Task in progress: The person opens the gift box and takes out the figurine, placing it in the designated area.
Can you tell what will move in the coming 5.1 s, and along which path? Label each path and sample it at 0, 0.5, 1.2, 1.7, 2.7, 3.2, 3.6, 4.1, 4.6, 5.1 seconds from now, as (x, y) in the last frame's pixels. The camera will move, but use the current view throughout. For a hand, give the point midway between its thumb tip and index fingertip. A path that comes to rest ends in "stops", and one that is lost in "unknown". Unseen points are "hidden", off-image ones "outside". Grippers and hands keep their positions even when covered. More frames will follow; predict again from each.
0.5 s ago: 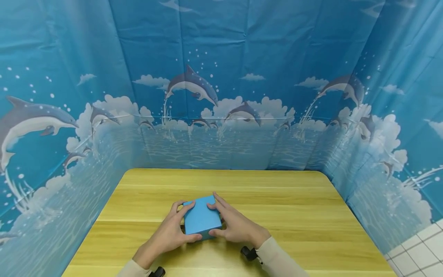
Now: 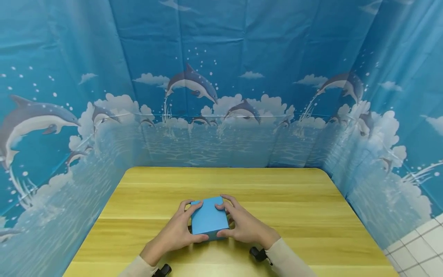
light blue gift box lid: (209, 215) (215, 218) (228, 218) (231, 218) (231, 219) (230, 218) (231, 214) (226, 208) (219, 204) (211, 202)
blue gift box base with toys: (212, 234) (217, 236) (228, 238) (230, 238) (229, 239) (230, 233) stops
left hand: (213, 218) (219, 218) (231, 219) (234, 219) (227, 220) (227, 219) (227, 214) (223, 208) (215, 198) (204, 192)
right hand: (222, 219) (229, 222) (242, 225) (245, 227) (249, 220) (248, 219) (250, 213) (246, 200) (241, 196) (232, 196)

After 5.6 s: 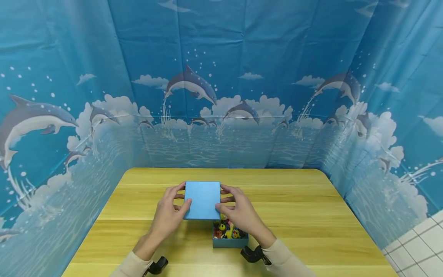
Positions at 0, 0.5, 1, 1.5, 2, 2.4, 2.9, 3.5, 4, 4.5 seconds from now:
light blue gift box lid: (203, 200) (192, 200) (185, 195) (179, 200) (180, 203) (180, 208) stops
left hand: (195, 191) (185, 189) (178, 190) (174, 200) (174, 209) (174, 211) (215, 217) (231, 221) stops
right hand: (225, 195) (214, 194) (206, 195) (199, 204) (196, 213) (196, 216) (216, 203) (230, 213) stops

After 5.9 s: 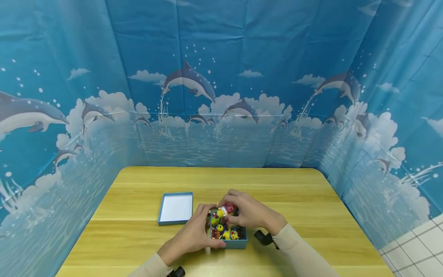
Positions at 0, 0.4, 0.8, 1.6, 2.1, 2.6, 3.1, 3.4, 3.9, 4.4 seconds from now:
pink and white figurine: (227, 210) (230, 208) (233, 206) (242, 200) (253, 194) stops
right hand: (229, 213) (234, 209) (235, 207) (248, 203) (256, 195) stops

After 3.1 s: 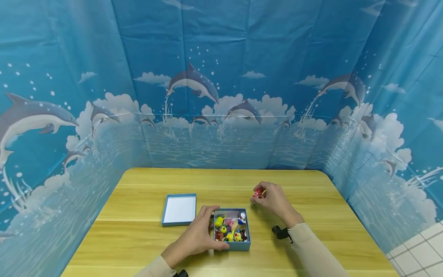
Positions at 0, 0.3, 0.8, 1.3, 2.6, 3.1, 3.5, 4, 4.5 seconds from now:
right hand: (260, 195) (258, 196) (259, 196) (259, 194) (252, 207) (248, 212) (246, 213) stops

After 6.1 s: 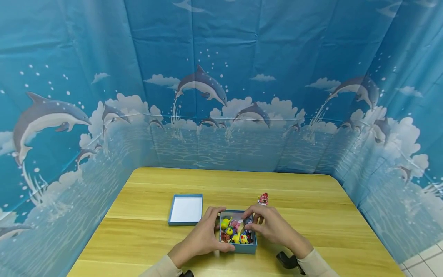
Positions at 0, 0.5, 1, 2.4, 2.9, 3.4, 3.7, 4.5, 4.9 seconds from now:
dark blue and white figurine: (248, 221) (248, 220) (249, 220) (254, 219) (255, 219) (258, 218) (260, 217) (271, 211) (274, 207)
right hand: (250, 223) (250, 222) (250, 221) (256, 220) (258, 218) (261, 216) (262, 214) (275, 207) (278, 203)

